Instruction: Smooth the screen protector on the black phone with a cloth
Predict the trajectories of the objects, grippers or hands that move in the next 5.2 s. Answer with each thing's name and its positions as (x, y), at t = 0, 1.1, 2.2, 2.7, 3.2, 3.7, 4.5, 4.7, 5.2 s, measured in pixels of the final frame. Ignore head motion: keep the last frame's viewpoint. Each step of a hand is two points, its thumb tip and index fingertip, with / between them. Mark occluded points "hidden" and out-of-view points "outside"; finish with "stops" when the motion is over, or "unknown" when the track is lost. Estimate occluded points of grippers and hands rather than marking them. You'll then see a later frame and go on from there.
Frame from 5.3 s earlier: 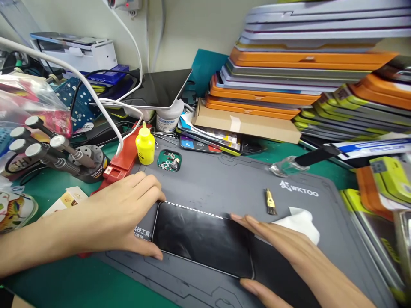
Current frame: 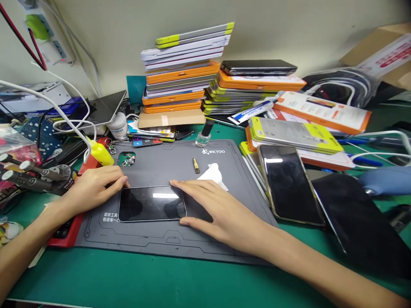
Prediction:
white cleaning cloth: (213, 177) (201, 199) (174, 223) (170, 222) (170, 230) (184, 223) (180, 214) (173, 213) (185, 209)
right hand: (182, 218)/(170, 184) (202, 197)/(191, 200) (171, 213)/(162, 218) (173, 212)/(161, 218) (175, 223)/(160, 228) (196, 216)/(176, 220) (185, 205)/(167, 209) (181, 204)/(162, 206) (187, 200)/(175, 204)

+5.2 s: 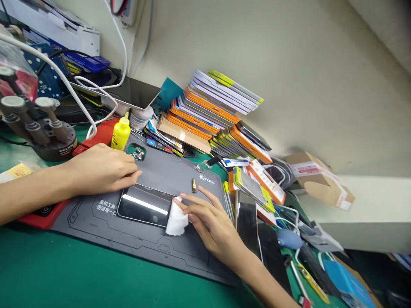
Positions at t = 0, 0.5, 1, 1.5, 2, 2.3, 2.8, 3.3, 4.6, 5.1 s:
white cleaning cloth: (177, 217) (183, 217) (167, 215) (160, 215) (171, 222) (171, 217) (170, 226) (163, 240) (212, 205) (212, 205)
left hand: (138, 173)/(124, 177) (138, 174)/(124, 178) (139, 173)/(124, 176) (137, 172)/(124, 176) (139, 172)/(122, 177) (139, 172)/(122, 176) (137, 174)/(124, 177) (139, 175)/(124, 178) (140, 214)/(148, 199) unknown
right hand: (189, 210)/(180, 211) (192, 207)/(186, 209) (182, 211)/(172, 214) (169, 204)/(158, 203) (192, 222)/(180, 221) (191, 218)/(178, 215) (188, 220)/(172, 214) (179, 234)/(163, 234) (185, 226)/(178, 216) (188, 229)/(183, 217)

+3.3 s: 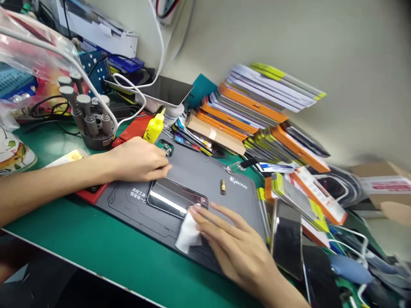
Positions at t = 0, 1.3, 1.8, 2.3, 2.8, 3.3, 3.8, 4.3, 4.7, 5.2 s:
white cleaning cloth: (189, 232) (242, 206) stops
left hand: (168, 167)/(153, 169) (170, 202)/(176, 191) unknown
right hand: (206, 229)/(190, 226) (212, 224)/(206, 213) (215, 228)/(211, 214) (214, 235)/(210, 217) (216, 234)/(211, 218) (213, 222)/(220, 207) (215, 223)/(216, 206) (216, 221)/(225, 200) stops

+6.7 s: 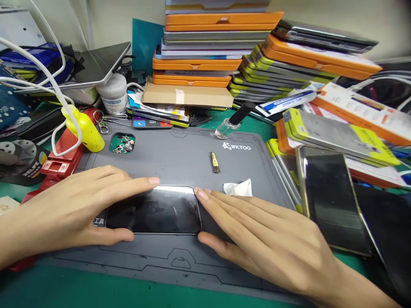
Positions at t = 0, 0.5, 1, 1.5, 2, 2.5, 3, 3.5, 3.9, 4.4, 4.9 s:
white cleaning cloth: (238, 189) (238, 189) (238, 189) (238, 189) (237, 204) (239, 205) (216, 193) (215, 201) (183, 209) (188, 205) (195, 212)
left hand: (126, 225)/(152, 184) (125, 225)/(150, 184) (127, 231)/(150, 186) (131, 235)/(151, 187) (131, 237)/(151, 180) (127, 234)/(150, 179) (129, 233)/(152, 179) (132, 236)/(150, 185) stops
right hand: (205, 221)/(200, 199) (219, 204)/(205, 173) (215, 208)/(197, 183) (216, 208)/(204, 177) (232, 187)/(227, 182) (226, 188)/(219, 183) (216, 200)/(205, 186) (224, 202)/(212, 195) (205, 218)/(179, 216) (210, 220)/(181, 213) (217, 225)/(189, 219)

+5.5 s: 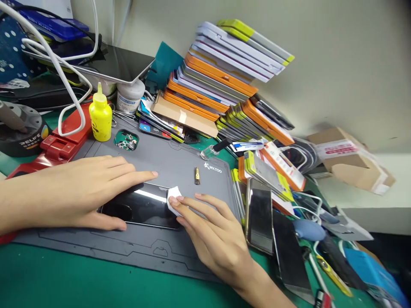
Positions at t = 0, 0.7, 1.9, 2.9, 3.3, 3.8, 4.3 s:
white cleaning cloth: (174, 199) (180, 201) (184, 215) (159, 220) (210, 226) (210, 202) (207, 198)
left hand: (128, 224)/(156, 179) (127, 223)/(155, 176) (130, 217)/(157, 174) (127, 219)/(158, 176) (130, 221)/(159, 185) (120, 215)/(163, 196) (110, 215)/(152, 204)
right hand: (188, 214)/(172, 203) (189, 214)/(178, 202) (206, 234)/(187, 227) (178, 246)/(158, 238) (225, 225)/(206, 226) (210, 201)/(206, 190) (203, 215)/(202, 205)

